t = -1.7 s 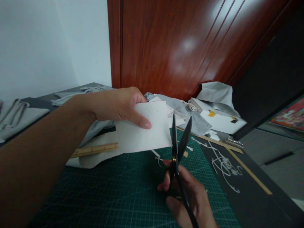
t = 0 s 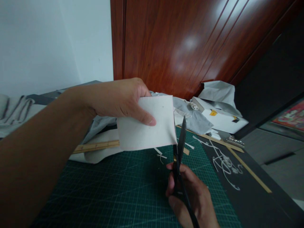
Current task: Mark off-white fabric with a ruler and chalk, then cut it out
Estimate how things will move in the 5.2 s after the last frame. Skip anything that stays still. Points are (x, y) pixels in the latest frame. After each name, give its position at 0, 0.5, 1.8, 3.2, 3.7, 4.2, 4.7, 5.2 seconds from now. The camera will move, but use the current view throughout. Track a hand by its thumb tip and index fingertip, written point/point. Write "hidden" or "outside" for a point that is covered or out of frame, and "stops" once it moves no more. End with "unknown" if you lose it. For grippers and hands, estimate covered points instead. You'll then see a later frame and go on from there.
right hand: (168, 200)/(166, 169) (170, 199)/(165, 168) (170, 199)/(166, 172) (166, 195)/(166, 169) (168, 198)/(166, 170) (168, 196)/(166, 169) (169, 196)/(167, 173) (171, 195)/(168, 177)

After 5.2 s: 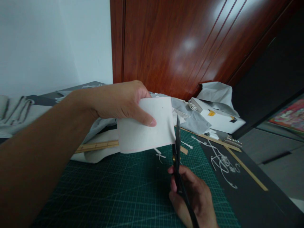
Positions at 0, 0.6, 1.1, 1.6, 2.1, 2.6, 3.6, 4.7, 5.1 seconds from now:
left hand: (157, 127)/(148, 124) (156, 128)/(147, 125) (156, 127)/(147, 125) (156, 128)/(147, 126) (157, 130)/(148, 126) (158, 130)/(148, 126) (157, 131)/(149, 127) (158, 132)/(152, 129) (158, 133)/(152, 129)
right hand: (170, 193)/(167, 175) (171, 190)/(168, 177) (171, 190)/(168, 178) (169, 190)/(168, 174) (169, 191)/(168, 176) (170, 191)/(169, 179) (169, 189)/(169, 177) (172, 188)/(170, 180) (172, 188)/(170, 179)

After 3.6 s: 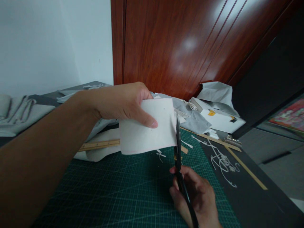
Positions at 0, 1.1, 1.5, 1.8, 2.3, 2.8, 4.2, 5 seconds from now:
small off-white fabric square: (148, 128) (149, 129) (150, 130) (150, 130) (151, 131) (151, 131) (152, 135) (152, 135)
left hand: (157, 130)/(149, 126) (158, 131)/(152, 128) (158, 132)/(152, 128) (158, 132)/(152, 129) (159, 133)/(153, 130) (160, 134)/(153, 130) (160, 137)/(156, 135) (160, 137)/(156, 135)

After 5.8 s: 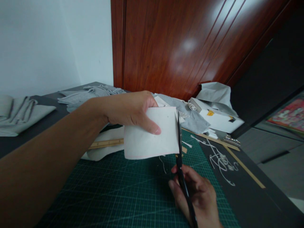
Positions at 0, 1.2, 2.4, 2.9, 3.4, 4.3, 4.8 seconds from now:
small off-white fabric square: (152, 134) (156, 148) (158, 150) (159, 150) (158, 150) (160, 179) (184, 143)
black tailor scissors: (180, 162) (185, 161) (186, 162) (187, 162) (186, 162) (191, 151) (226, 145)
left hand: (159, 137)/(156, 133) (165, 152)/(159, 146) (166, 154)/(160, 148) (166, 154)/(160, 149) (166, 152)/(161, 149) (168, 179)/(174, 172) (180, 147)/(185, 139)
right hand: (169, 180)/(170, 174) (170, 184)/(173, 175) (172, 182)/(175, 176) (172, 180)/(175, 177) (173, 178)/(175, 178) (179, 176)/(184, 154) (204, 147)/(210, 147)

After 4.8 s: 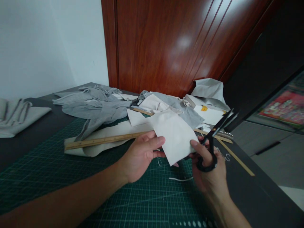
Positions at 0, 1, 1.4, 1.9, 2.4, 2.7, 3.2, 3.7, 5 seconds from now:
small off-white fabric square: (173, 136) (138, 118) (141, 105) (142, 106) (143, 107) stops
black tailor scissors: (212, 136) (174, 147) (167, 148) (167, 148) (168, 149) stops
left hand: (167, 138)/(174, 132) (145, 118)/(143, 105) (149, 105)/(145, 91) (149, 107)/(147, 94) (152, 106)/(150, 94) (153, 107)/(151, 95) (154, 108)/(153, 95) stops
right hand: (192, 139)/(198, 139) (163, 167)/(165, 154) (157, 183)/(160, 153) (159, 177)/(161, 155) (157, 181)/(161, 157) (157, 180)/(161, 157) (158, 178)/(162, 157) stops

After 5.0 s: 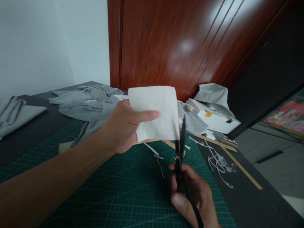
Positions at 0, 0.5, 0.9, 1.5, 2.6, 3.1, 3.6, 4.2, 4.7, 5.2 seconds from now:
left hand: (165, 115)/(166, 100) (167, 116)/(168, 101) (167, 116)/(167, 101) (166, 117)/(166, 99) (164, 117)/(166, 101) (166, 117)/(165, 101) (167, 122)/(164, 103) (165, 123)/(163, 103) (165, 122)/(164, 103) (167, 125)/(164, 105)
right hand: (169, 197)/(169, 168) (169, 194)/(169, 170) (169, 196)/(170, 172) (168, 197)/(170, 175) (167, 194)/(171, 178) (166, 192)/(171, 179) (167, 190)/(171, 179) (166, 192)/(172, 179) (166, 192)/(171, 179) (167, 193)/(170, 175)

